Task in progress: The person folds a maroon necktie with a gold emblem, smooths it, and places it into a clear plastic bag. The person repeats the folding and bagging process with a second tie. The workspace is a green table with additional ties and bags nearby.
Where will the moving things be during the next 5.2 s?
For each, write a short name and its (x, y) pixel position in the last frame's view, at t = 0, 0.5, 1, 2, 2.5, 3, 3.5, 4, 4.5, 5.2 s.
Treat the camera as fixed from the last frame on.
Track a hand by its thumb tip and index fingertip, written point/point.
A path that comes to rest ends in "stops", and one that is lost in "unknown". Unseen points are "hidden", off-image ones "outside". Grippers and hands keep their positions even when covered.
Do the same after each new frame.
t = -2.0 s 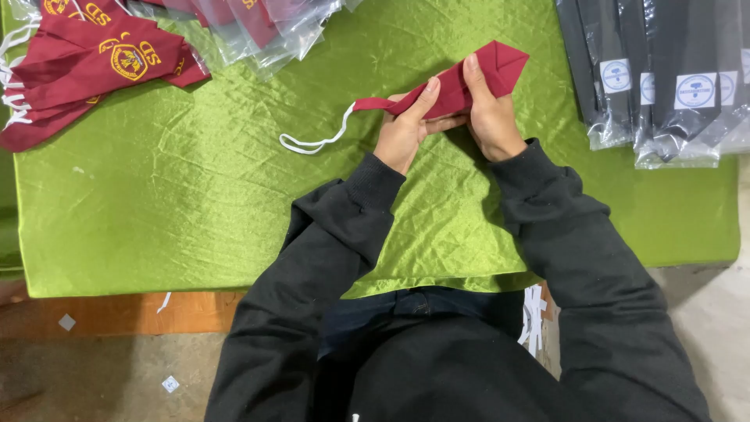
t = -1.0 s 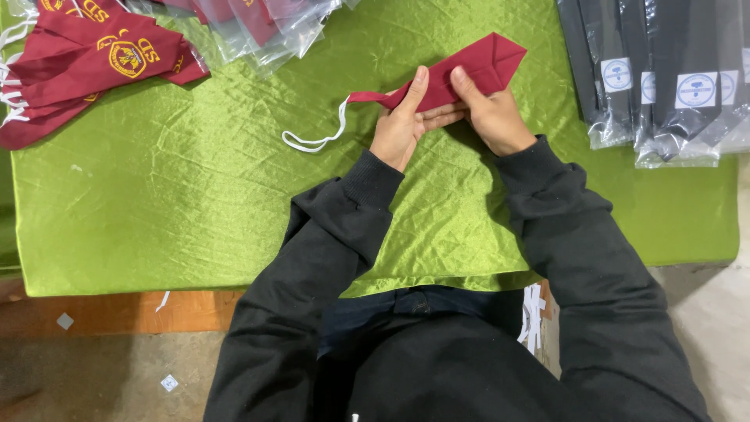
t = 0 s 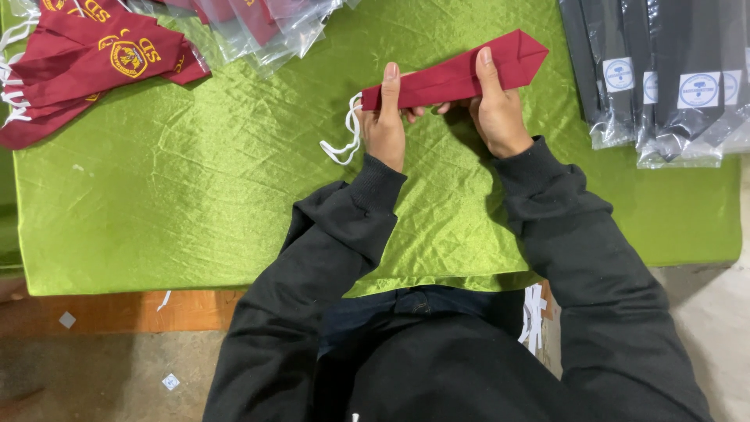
maroon necktie with gold emblem: (455, 79) (468, 75) (474, 78) (475, 83) (474, 82) (473, 91) (465, 84) (472, 85) (479, 94) (486, 94)
left hand: (391, 74)/(417, 79) (427, 80)/(436, 67) (431, 82)/(445, 74) (418, 73)/(443, 71) (418, 74)/(437, 73) (432, 80)/(450, 78) (436, 82)/(448, 78) (426, 76)/(452, 81) (410, 72)/(452, 80) (398, 75)/(460, 77)
right hand: (481, 55)/(456, 71) (488, 52)/(446, 63) (475, 57)/(442, 66) (441, 90)/(431, 71) (433, 97)/(429, 70) (433, 91)/(429, 76) (472, 57)/(437, 75) (447, 73)/(429, 77) (425, 98)/(427, 76) (417, 103)/(433, 72)

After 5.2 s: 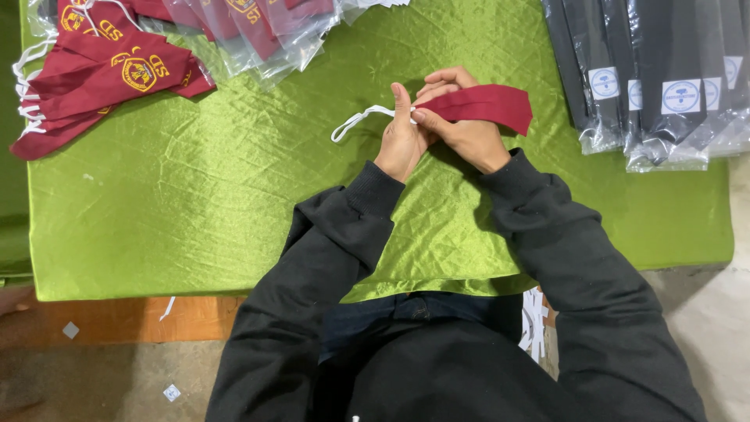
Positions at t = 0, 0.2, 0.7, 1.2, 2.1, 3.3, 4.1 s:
maroon necktie with gold emblem: (478, 103) (480, 99) (469, 88) (470, 84) (466, 81) (420, 84) (399, 92)
left hand: (395, 86)/(454, 88) (398, 84)/(463, 87) (384, 83)/(446, 92) (389, 83)/(455, 80) (389, 82)/(452, 85) (403, 81)/(409, 80) (421, 91)/(402, 59)
right hand: (413, 113)/(428, 83) (425, 90)/(430, 83) (455, 73)/(434, 83) (416, 102)/(438, 65) (462, 67)/(445, 74) (448, 79)/(445, 75) (439, 87)/(434, 92)

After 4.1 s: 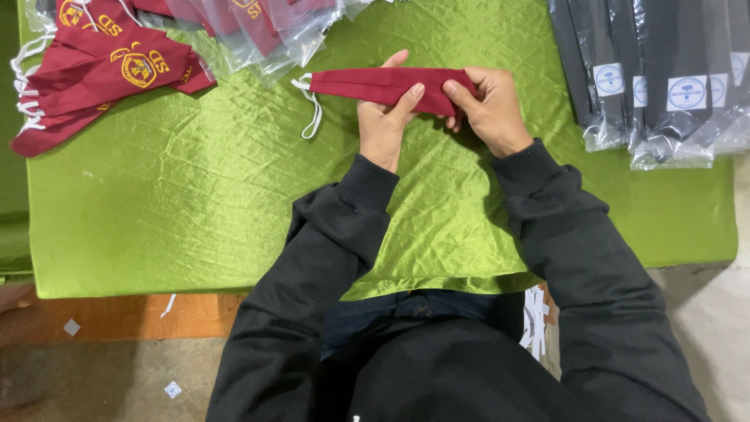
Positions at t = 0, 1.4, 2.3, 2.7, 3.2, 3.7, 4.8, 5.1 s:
maroon necktie with gold emblem: (401, 88) (448, 78) (452, 74) (453, 73) (453, 76) (433, 90) (452, 73) (473, 84)
left hand: (423, 87)/(404, 55) (378, 70)/(411, 66) (347, 72)/(393, 57) (385, 72)/(387, 49) (349, 71)/(391, 59) (425, 85)/(419, 68) (419, 85)/(422, 74) (442, 97)/(448, 89)
right hand: (442, 83)/(436, 88) (479, 63)/(452, 75) (482, 58)/(453, 73) (485, 56)/(454, 74) (482, 58)/(453, 74) (460, 77)/(442, 93) (452, 78)/(461, 95) (488, 56)/(453, 75)

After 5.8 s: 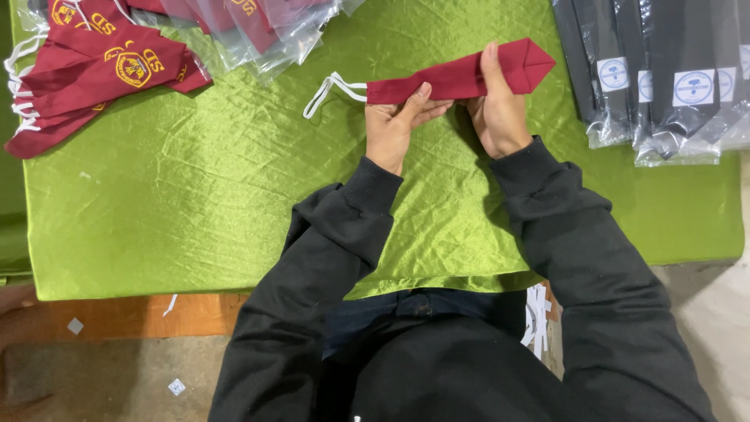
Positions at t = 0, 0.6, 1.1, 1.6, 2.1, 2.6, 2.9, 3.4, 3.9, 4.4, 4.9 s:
maroon necktie with gold emblem: (459, 79) (429, 70) (434, 79) (432, 69) (448, 59) (448, 52) (427, 82) (433, 74) (459, 120) (456, 150) (452, 139)
left hand: (431, 89)/(437, 83) (394, 73)/(405, 80) (382, 69)/(381, 49) (387, 74)/(384, 49) (319, 66)/(370, 53) (305, 48)/(323, 28) (376, 74)/(351, 34) (405, 76)/(424, 86) (447, 118)/(446, 73) (422, 94)/(426, 69) (434, 95)/(433, 100)
right hand: (486, 53)/(471, 59) (503, 39)/(469, 60) (484, 55)/(486, 55) (487, 55)/(506, 3) (507, 35)/(506, 29) (500, 68)/(516, 59) (468, 95)/(475, 83) (470, 95)/(482, 88) (467, 76)/(465, 82) (439, 119)/(440, 123) (437, 94)/(445, 84)

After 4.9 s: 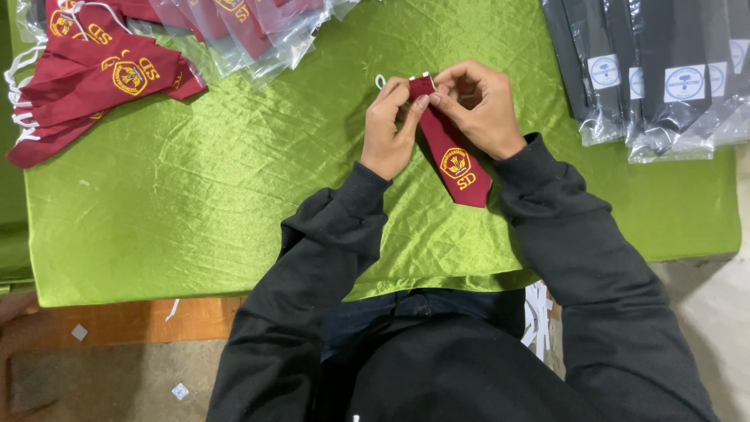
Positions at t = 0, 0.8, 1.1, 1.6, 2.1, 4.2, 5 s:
maroon necktie with gold emblem: (445, 141) (445, 101) (447, 102) (444, 115) (447, 113) (450, 119) (450, 119)
left hand: (426, 97)/(425, 102) (445, 123)/(440, 136) (441, 123)/(434, 144) (447, 134)/(417, 170) (438, 113)/(431, 73) (408, 37)/outside (399, 40)/(386, 11)
right hand: (429, 96)/(437, 85) (455, 14)/(453, 18) (447, 22)/(445, 30) (430, 39)/(436, 47) (434, 34)/(437, 44) (483, 16)/(485, 3) outside

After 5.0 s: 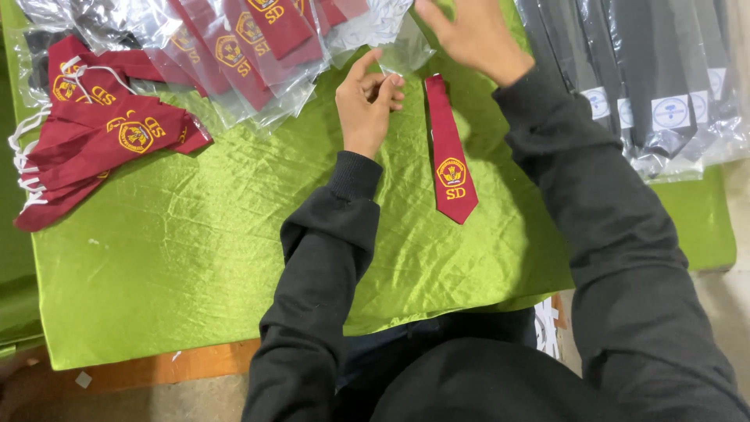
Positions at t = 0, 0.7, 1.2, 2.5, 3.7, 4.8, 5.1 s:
clear plastic bag: (404, 41) (385, 45) (387, 38) (425, 50) (415, 41) (415, 54) (419, 55)
left hand: (394, 76)/(380, 50) (400, 74)/(384, 45) (396, 75)/(385, 44) (417, 87)/(370, 28) (394, 71)/(354, 36) (407, 93)/(387, 43) (424, 86)/(411, 54)
right hand: (420, 26)/(418, 10) (429, 58)/(433, 58) (427, 57)/(428, 60) (446, 43)/(452, 26) (433, 97)/(439, 100) (430, 97)/(455, 101) (422, 99)/(450, 105)

